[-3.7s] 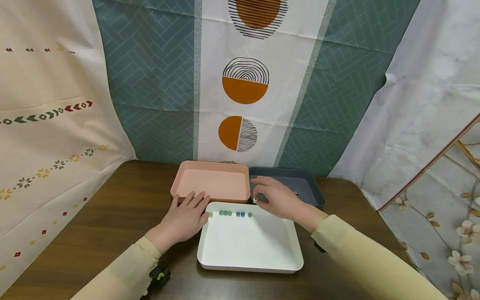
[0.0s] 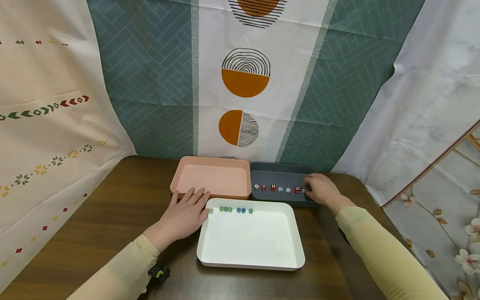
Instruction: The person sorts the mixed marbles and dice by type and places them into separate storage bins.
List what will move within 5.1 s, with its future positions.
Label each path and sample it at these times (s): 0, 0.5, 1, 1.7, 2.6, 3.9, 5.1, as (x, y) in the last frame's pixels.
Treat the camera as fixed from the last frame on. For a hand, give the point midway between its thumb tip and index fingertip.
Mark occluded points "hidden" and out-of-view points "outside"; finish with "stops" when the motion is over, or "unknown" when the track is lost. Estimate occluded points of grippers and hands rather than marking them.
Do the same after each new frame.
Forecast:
right hand: (303, 191) (305, 191) (298, 190) (280, 198) (269, 208) (269, 211) unknown

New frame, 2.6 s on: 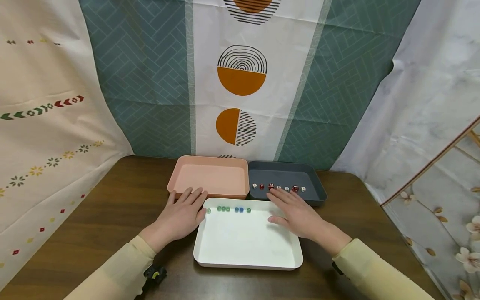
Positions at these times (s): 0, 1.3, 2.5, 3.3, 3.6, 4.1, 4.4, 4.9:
pale green marble: (209, 211) (209, 211) (209, 211) (208, 211) (208, 211) (208, 211) (208, 210) (210, 197)

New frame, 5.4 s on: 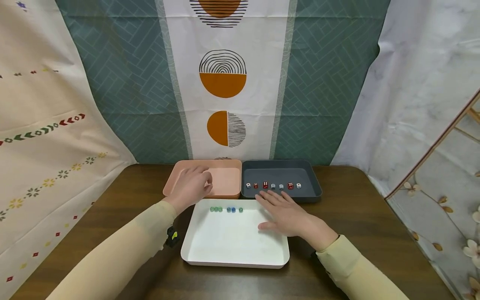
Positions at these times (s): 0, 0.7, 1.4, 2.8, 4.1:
pale green marble: (207, 184) (210, 181) hidden hidden (183, 178)
left hand: (207, 187) (209, 184) (202, 180) (196, 171) (202, 194)

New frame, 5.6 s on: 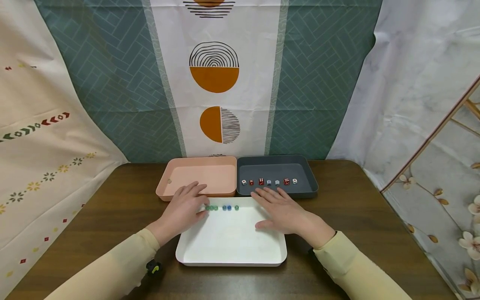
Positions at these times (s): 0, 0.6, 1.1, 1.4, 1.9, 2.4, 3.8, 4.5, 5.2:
green marble: (208, 208) (206, 207) (205, 208) (203, 203) (195, 188) hidden hidden hidden hidden
left hand: (204, 210) (202, 212) (201, 211) (200, 205) (192, 190) (192, 180) (196, 173) (195, 172) (190, 172)

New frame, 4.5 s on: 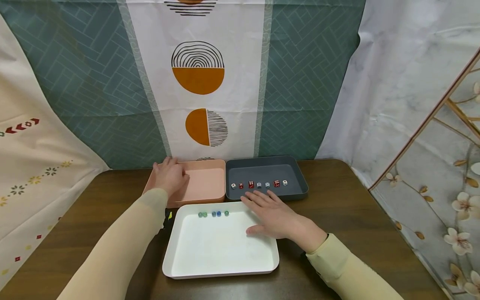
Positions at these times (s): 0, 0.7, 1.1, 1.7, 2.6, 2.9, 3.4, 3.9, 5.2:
left hand: (182, 177) (177, 178) (174, 178) (183, 191) (196, 212) (197, 216) (197, 218) (195, 220) (194, 215)

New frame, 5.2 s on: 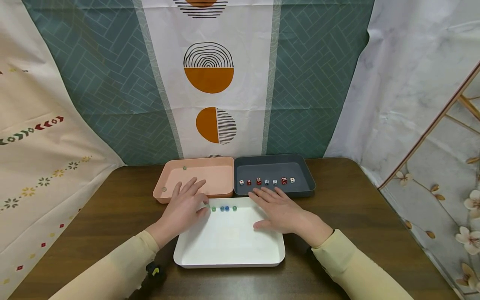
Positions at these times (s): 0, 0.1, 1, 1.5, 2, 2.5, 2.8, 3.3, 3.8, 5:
green marble: (206, 206) (205, 204) (202, 187) hidden hidden hidden hidden hidden hidden hidden
left hand: (203, 209) (203, 207) (199, 190) (197, 182) (192, 178) (194, 178) stops

